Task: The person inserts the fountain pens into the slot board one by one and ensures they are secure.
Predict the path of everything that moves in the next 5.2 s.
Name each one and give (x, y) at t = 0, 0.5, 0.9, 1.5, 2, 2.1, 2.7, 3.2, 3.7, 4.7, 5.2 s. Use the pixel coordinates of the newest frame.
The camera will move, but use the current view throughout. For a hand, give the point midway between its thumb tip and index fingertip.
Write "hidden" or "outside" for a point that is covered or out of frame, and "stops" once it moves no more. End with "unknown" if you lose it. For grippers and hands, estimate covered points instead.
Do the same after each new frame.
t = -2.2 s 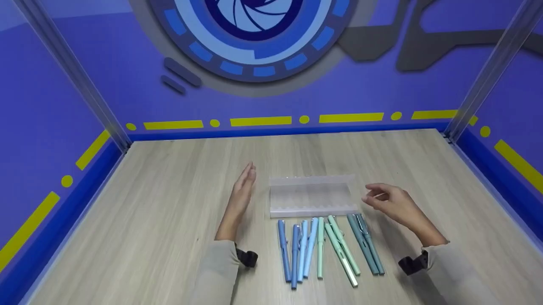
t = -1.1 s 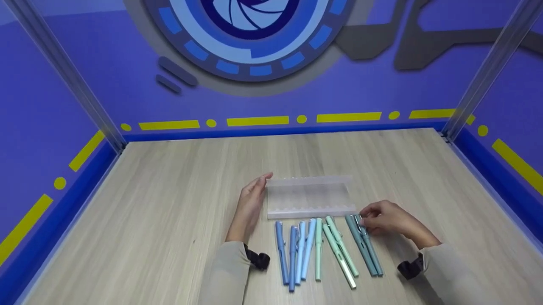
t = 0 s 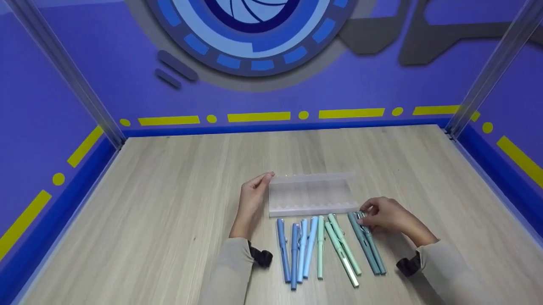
dark teal fountain pen: (371, 243) (372, 243) (374, 242) (375, 237) (372, 229) (371, 226) (367, 213) (362, 200) (359, 186) (353, 175) (352, 177)
right hand: (361, 221) (361, 221) (362, 220) (364, 213) (362, 204) (362, 201) (361, 190) (358, 178) (358, 164) (357, 156) (354, 159)

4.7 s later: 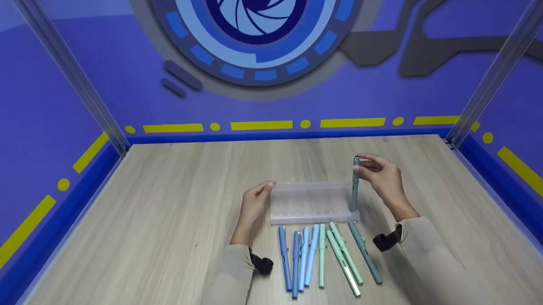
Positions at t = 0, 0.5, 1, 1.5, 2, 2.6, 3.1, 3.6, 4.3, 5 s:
right hand: (358, 165) (356, 167) (354, 172) (353, 172) (354, 172) (360, 174) (360, 195) (361, 222) (360, 234) (358, 235)

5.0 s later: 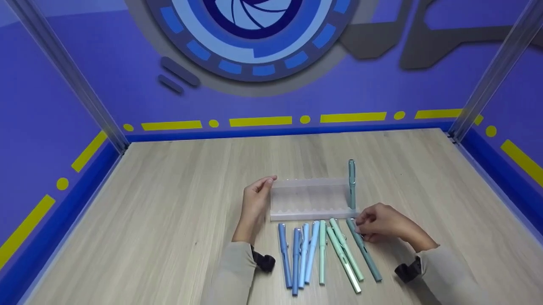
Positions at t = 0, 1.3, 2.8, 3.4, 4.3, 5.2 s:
dark teal fountain pen: (364, 250) (363, 252) (356, 226) (353, 208) (352, 191) (347, 185)
right hand: (358, 232) (350, 233) (349, 204) (350, 187) (352, 170) (351, 169)

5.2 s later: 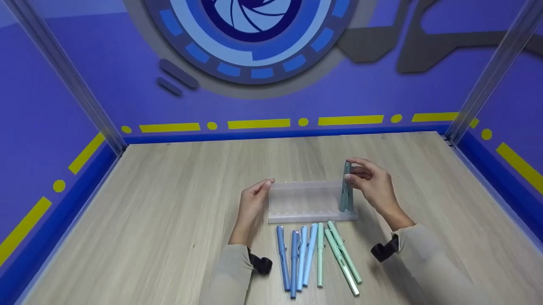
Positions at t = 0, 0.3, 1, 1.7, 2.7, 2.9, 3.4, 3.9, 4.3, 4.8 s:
right hand: (349, 171) (347, 174) (345, 176) (346, 175) (343, 173) (343, 173) (343, 172) (343, 173) (341, 183) (339, 210)

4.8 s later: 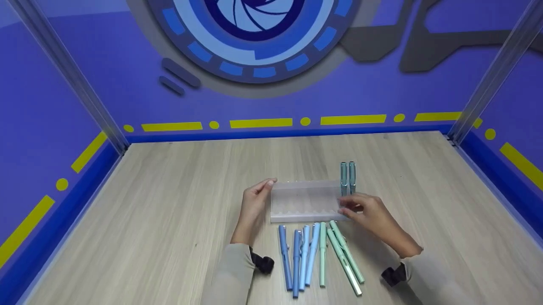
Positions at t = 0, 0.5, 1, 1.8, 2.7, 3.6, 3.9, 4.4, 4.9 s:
mint green fountain pen: (348, 252) (348, 252) (348, 252) (349, 255) (349, 255) (354, 255) (354, 254) (352, 244) (345, 228)
right hand: (342, 209) (342, 224) (341, 231) (341, 233) (336, 233) (335, 235) (336, 232) (338, 221) (336, 205)

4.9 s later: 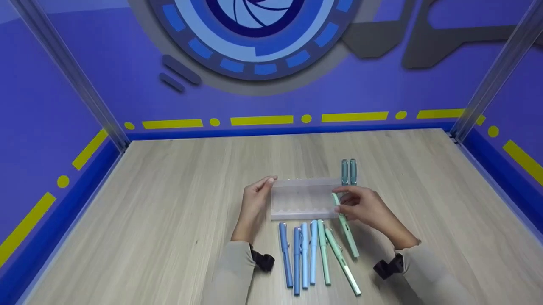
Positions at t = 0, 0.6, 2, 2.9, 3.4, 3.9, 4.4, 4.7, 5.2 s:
mint green fountain pen: (345, 225) (341, 206) (337, 183) stops
right hand: (337, 203) (337, 186) (339, 167) stops

